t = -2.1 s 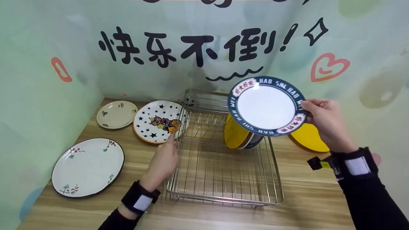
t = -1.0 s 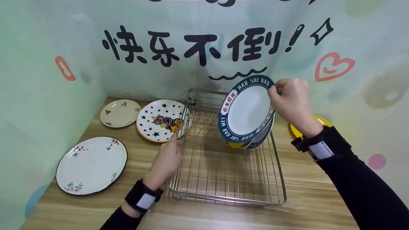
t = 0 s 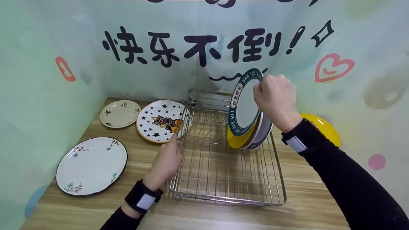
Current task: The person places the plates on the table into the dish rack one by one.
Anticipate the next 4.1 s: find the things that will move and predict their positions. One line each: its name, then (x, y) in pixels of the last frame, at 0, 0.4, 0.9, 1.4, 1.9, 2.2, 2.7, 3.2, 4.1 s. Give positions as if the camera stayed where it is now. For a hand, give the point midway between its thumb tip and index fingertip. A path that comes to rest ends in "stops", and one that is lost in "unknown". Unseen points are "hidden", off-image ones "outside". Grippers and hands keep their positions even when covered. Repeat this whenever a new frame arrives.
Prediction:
white plate with lettered teal rim: (246, 102) (244, 104) (240, 111) (234, 116) (232, 119) (232, 119) (232, 119) (233, 120) (235, 120)
right hand: (266, 87) (259, 89) (251, 93) (245, 97) (241, 100) (242, 99) (240, 98) (247, 100) (273, 142)

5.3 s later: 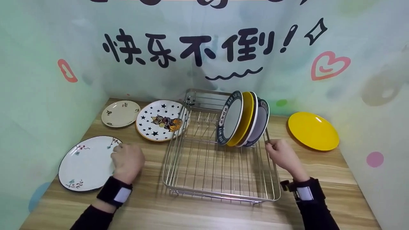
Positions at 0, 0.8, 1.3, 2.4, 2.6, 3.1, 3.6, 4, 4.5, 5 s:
white floral plate with dark rim: (92, 163) (93, 164) (103, 164) (108, 163) (107, 161) (101, 155) (116, 133) (126, 120) (149, 111) (193, 112)
left hand: (132, 148) (126, 154) (132, 160) (134, 159) (131, 155) (120, 147) (118, 136) (126, 128) (148, 127) (190, 135)
right hand: (268, 144) (268, 144) (267, 144) (269, 144) (268, 144) (268, 144) (269, 144) (271, 135) (283, 128) (280, 127)

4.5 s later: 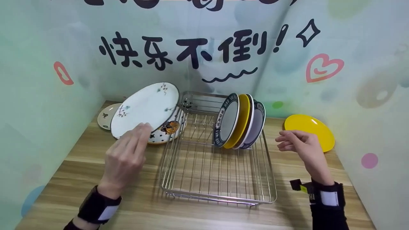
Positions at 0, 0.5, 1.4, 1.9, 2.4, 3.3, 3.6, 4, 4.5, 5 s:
white floral plate with dark rim: (145, 111) (190, 111) (236, 139) (241, 140) (243, 138) (254, 133) (255, 132) (255, 132) (256, 132) (260, 121)
left hand: (144, 127) (186, 135) (231, 160) (235, 162) (230, 159) (176, 131) (172, 133) (169, 131) stops
right hand: (280, 129) (276, 127) (270, 134) (266, 135) (266, 135) (277, 132) (277, 130) (277, 131) (277, 130) (280, 115)

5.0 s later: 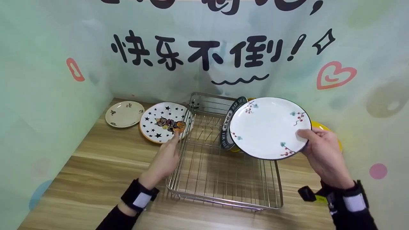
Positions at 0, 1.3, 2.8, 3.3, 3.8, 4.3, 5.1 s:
white floral plate with dark rim: (270, 128) (237, 110) (227, 120) (226, 122) (225, 121) (225, 122) (228, 122)
right hand: (291, 124) (249, 92) (235, 101) (232, 103) (232, 104) (232, 101) (247, 83)

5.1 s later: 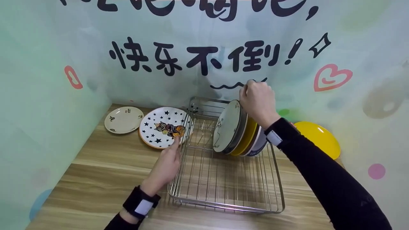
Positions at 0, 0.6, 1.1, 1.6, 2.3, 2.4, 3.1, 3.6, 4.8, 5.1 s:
left hand: (177, 138) (177, 138) (178, 138) (177, 138) (167, 133) (156, 132) (142, 135) (147, 133) (146, 128) (143, 126)
right hand: (246, 87) (283, 117) (271, 146) (270, 150) stops

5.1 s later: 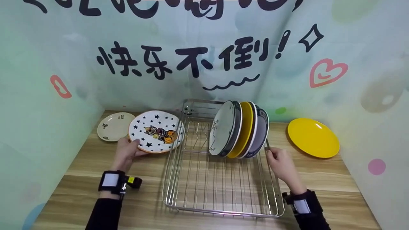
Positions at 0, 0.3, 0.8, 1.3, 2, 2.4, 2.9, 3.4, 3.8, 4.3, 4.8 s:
orange-rimmed plate with cat and stars: (157, 132) (152, 131) (142, 127) (139, 121) (139, 109) (151, 108) (178, 120) (196, 130) (204, 136) (208, 140) (210, 142)
left hand: (137, 134) (133, 134) (120, 133) (116, 128) (117, 118) (126, 116) (146, 126) (164, 133) (171, 136) (175, 137) (177, 139)
right hand: (267, 150) (267, 150) (268, 151) (268, 151) (282, 140) (270, 137) (244, 133) (231, 126) (234, 120) (234, 120) (236, 124)

